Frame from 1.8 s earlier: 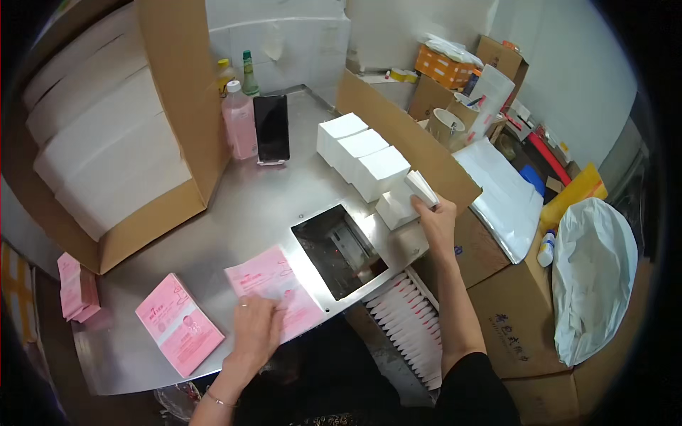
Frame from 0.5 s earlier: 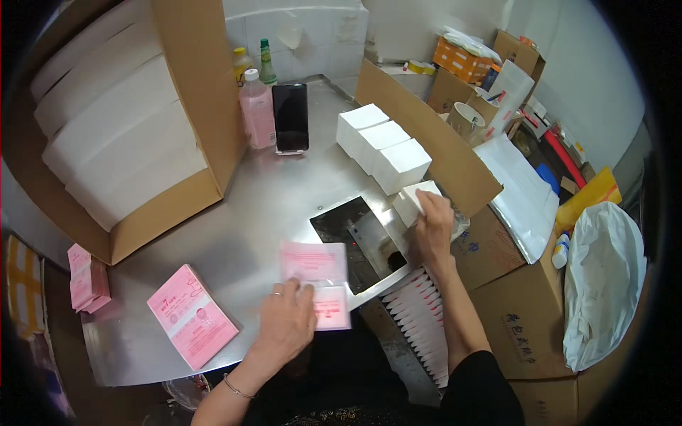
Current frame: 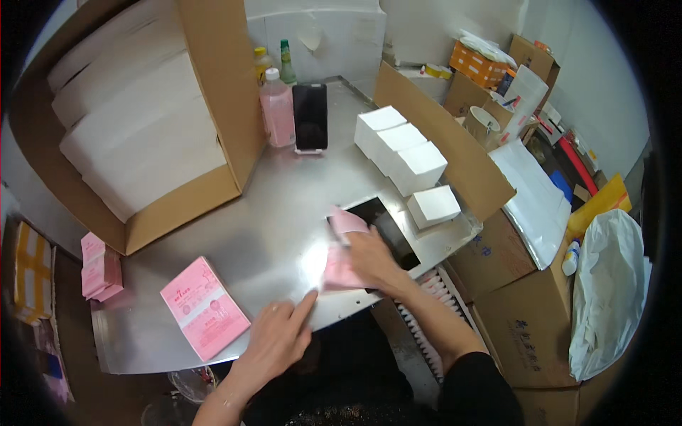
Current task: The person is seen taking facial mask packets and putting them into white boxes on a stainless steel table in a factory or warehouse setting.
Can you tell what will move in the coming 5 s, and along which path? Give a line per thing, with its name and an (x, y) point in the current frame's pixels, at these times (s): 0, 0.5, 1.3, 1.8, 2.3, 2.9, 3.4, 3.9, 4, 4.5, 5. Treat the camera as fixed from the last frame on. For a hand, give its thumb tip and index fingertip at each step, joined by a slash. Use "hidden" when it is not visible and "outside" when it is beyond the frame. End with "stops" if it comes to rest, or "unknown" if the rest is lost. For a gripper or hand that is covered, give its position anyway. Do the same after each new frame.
pink plastic pouch: (346, 250) (395, 258) hidden hidden hidden hidden hidden hidden hidden hidden hidden
pink plastic pouch: (205, 308) (205, 304) (330, 284) (311, 284) (325, 275) (327, 257) (328, 263) (316, 253) (332, 258) (396, 260) hidden
pink plastic pouch: hidden hidden (206, 307) (206, 307) (206, 307) (206, 307) (206, 307) (206, 307) (206, 307) (213, 288) (272, 288)
folded white tissues: hidden (438, 198) (412, 207) (302, 276) hidden hidden hidden hidden hidden hidden hidden
folded white tissues: hidden hidden hidden hidden (437, 201) (319, 246) (325, 263) hidden hidden hidden hidden
left hand: (303, 331)/(312, 292) (199, 323)/(199, 316) (332, 302)/(335, 293) (315, 302)/(303, 267) (341, 304)/(310, 273) (322, 299)/(308, 249) (331, 301)/(316, 273) (321, 297)/(319, 249) (311, 317)/(314, 271) (226, 306)/(207, 281) (284, 309)/(282, 304)
right hand: (344, 256)/(342, 246) (425, 205)/(429, 205) (417, 224)/(417, 200) (337, 290)/(334, 280) (426, 215)/(430, 210) (308, 264)/(301, 239) (339, 270)/(319, 251) (309, 260)/(308, 251) (323, 257)/(325, 251) (423, 217)/(429, 211) (434, 218)/(432, 202)

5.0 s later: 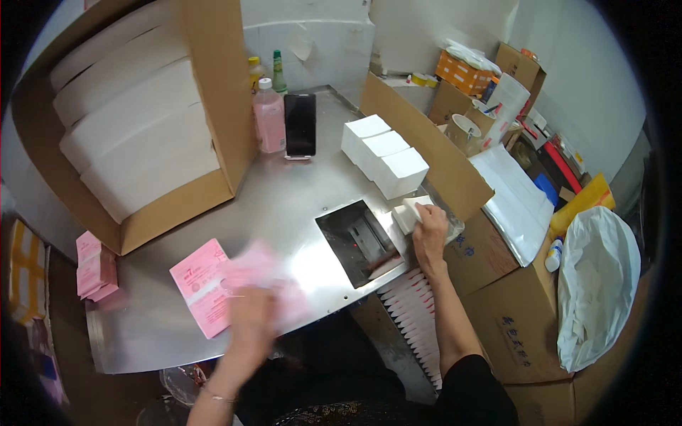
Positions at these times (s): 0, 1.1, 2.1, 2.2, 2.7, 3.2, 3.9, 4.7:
pink plastic pouch: (263, 285) (304, 275) (332, 252) (348, 249) (375, 247) hidden hidden hidden
pink plastic pouch: (206, 286) (206, 286) (206, 286) (206, 286) (197, 277) (296, 277) (311, 262) (298, 274)
folded white tissues: hidden hidden hidden hidden hidden hidden (412, 217) (422, 150)
left hand: (275, 307)/(273, 302) (323, 296)/(297, 272) (289, 320)/(291, 281) (286, 330)/(292, 309) (201, 300)/(200, 290) (289, 298)/(298, 283) (327, 298)/(310, 256) (318, 295)/(296, 273)
right hand: (416, 220)/(414, 205) (403, 221)/(406, 224) (329, 250)/(329, 245) (351, 252)/(353, 255) (403, 225)/(408, 228) (414, 219)/(413, 219) (305, 279)/(302, 264) (410, 167)/(411, 164)

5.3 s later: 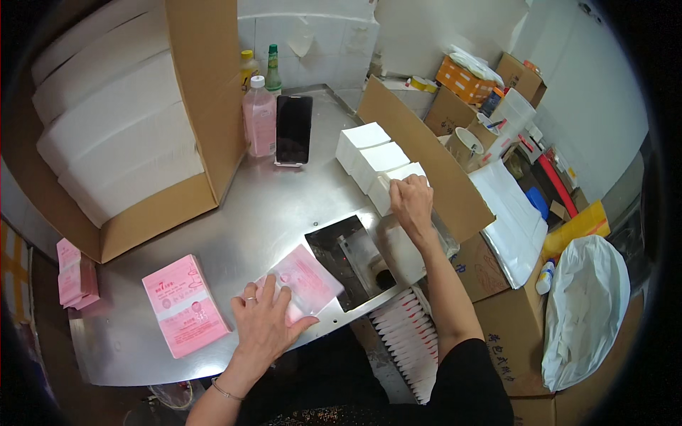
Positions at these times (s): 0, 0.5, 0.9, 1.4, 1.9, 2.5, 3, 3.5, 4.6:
pink plastic pouch: (293, 289) (313, 297) (298, 269) (373, 279) (373, 279) hidden hidden hidden hidden
pink plastic pouch: (185, 305) (185, 305) (185, 305) (185, 305) (181, 292) (281, 297) (287, 298) (295, 291) (330, 267)
stack of white tissues: (397, 189) (397, 189) (397, 189) (395, 190) (399, 222) stops
folded white tissues: hidden hidden hidden hidden hidden (407, 211) (296, 313) (279, 290) hidden
left hand: (312, 320)/(284, 294) (311, 322)/(305, 300) (302, 319)/(296, 281) (197, 340)/(196, 325) (190, 325)/(186, 310) (284, 313)/(287, 307) (293, 326)/(282, 293) (307, 316)/(291, 286) (253, 338)/(257, 334)
right hand: (391, 185)/(394, 188) (402, 202)/(398, 181) (295, 277)/(289, 258) (386, 202)/(397, 188) (388, 229)/(396, 218) (397, 226)/(396, 222) (303, 326)/(294, 311) (389, 227)/(394, 220) (336, 266)/(340, 269)

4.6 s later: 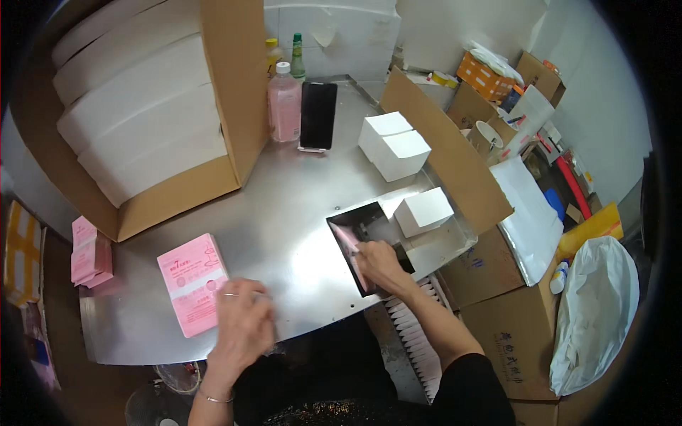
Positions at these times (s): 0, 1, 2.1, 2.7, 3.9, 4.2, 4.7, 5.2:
pink plastic pouch: (196, 284) (323, 283) (321, 284) (312, 272) (353, 253) (380, 259) (380, 259) hidden
pink plastic pouch: hidden (200, 284) (200, 284) (200, 284) (200, 284) (200, 284) (317, 283) (302, 280)
folded white tissues: hidden hidden hidden hidden hidden hidden (411, 211) (304, 275)
left hand: (268, 321)/(273, 315) (315, 308)/(314, 288) (307, 311)/(307, 280) (317, 299)/(303, 261) (305, 320)/(312, 289) (216, 312)/(214, 303) (308, 304)/(317, 287) (311, 303)/(306, 270)
right hand: (355, 253)/(360, 257) (368, 273)/(359, 251) (422, 215)/(423, 203) (318, 284)/(315, 271) (343, 255)/(340, 246) (388, 239)/(392, 231) (407, 232)/(405, 213) (345, 279)/(340, 259)

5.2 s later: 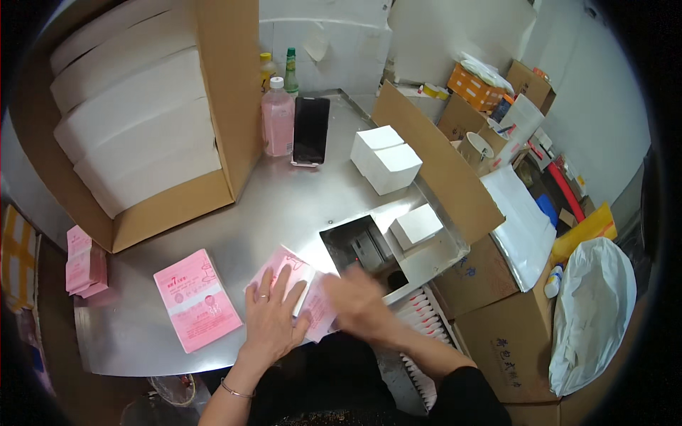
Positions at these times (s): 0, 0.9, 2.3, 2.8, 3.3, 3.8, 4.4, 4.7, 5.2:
pink plastic pouch: (295, 293) (312, 291) (385, 279) hidden hidden hidden hidden hidden hidden
pink plastic pouch: (197, 299) (197, 299) (289, 298) (312, 291) (298, 288) (323, 293) (373, 260) (373, 260) hidden
pink plastic pouch: hidden hidden (197, 301) (197, 301) (197, 301) (197, 301) (197, 301) (213, 287) (314, 288)
folded white tissues: hidden hidden (416, 220) (304, 303) (283, 289) hidden hidden hidden hidden
folded white tissues: hidden hidden hidden hidden (416, 226) (314, 322) hidden hidden hidden
left hand: (304, 315)/(299, 283) (315, 315)/(308, 295) (291, 309)/(292, 302) (315, 321)/(303, 284) (311, 307)/(292, 283) (308, 321)/(304, 287) (218, 334)/(218, 322) (219, 323)/(220, 306) (320, 320)/(304, 285)
right hand: (338, 292)/(332, 272) (412, 236)/(410, 219) (408, 236)/(409, 231) (316, 304)/(313, 288) (404, 237)/(408, 234) (319, 334)/(307, 317) (378, 249)/(383, 251) (405, 236)/(409, 231) (312, 302)/(308, 284)

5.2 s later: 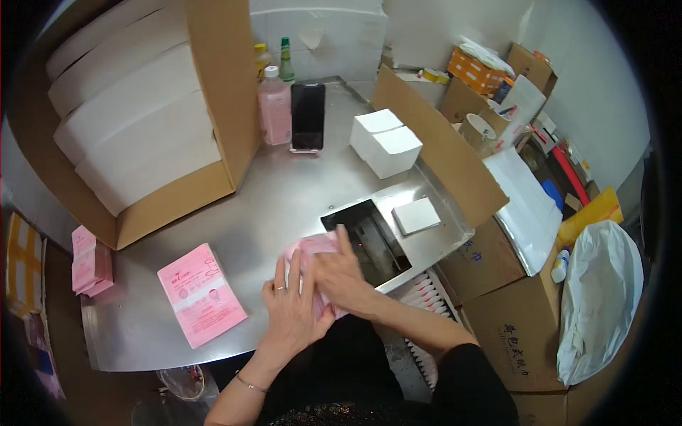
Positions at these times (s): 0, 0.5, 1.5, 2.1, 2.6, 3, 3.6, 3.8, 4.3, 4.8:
pink plastic pouch: (317, 275) (303, 274) (345, 254) (378, 252) hidden hidden hidden hidden hidden hidden
pink plastic pouch: (201, 294) (201, 294) (201, 294) (201, 294) (198, 292) (195, 293) (223, 277) (296, 284) (306, 283) (317, 274)
stack of white tissues: (416, 216) (416, 216) (416, 216) (433, 137) hidden hidden hidden hidden hidden hidden
stack of white tissues: (394, 151) (394, 151) (394, 151) (394, 151) (393, 153) (419, 204) (429, 206) stops
stack of white tissues: (374, 131) (374, 131) (374, 131) (374, 131) (372, 135) (394, 183) (408, 179) stops
left hand: (324, 308)/(307, 272) (314, 293)/(296, 270) (340, 403)/(350, 362) (231, 354)/(227, 315) (211, 315)/(204, 306) (200, 314)/(200, 309) (236, 311)/(241, 301) (297, 308)/(298, 297) (312, 299)/(303, 300) (325, 311)/(311, 270)
right hand: (316, 290)/(311, 272) (404, 226)/(408, 228) (353, 258)/(355, 255) (421, 161)/(423, 151) (370, 117)/(377, 122) (382, 161)/(393, 171) (420, 202)/(433, 192) (415, 209)/(422, 210) (423, 209)/(425, 204) (318, 292)/(316, 279)

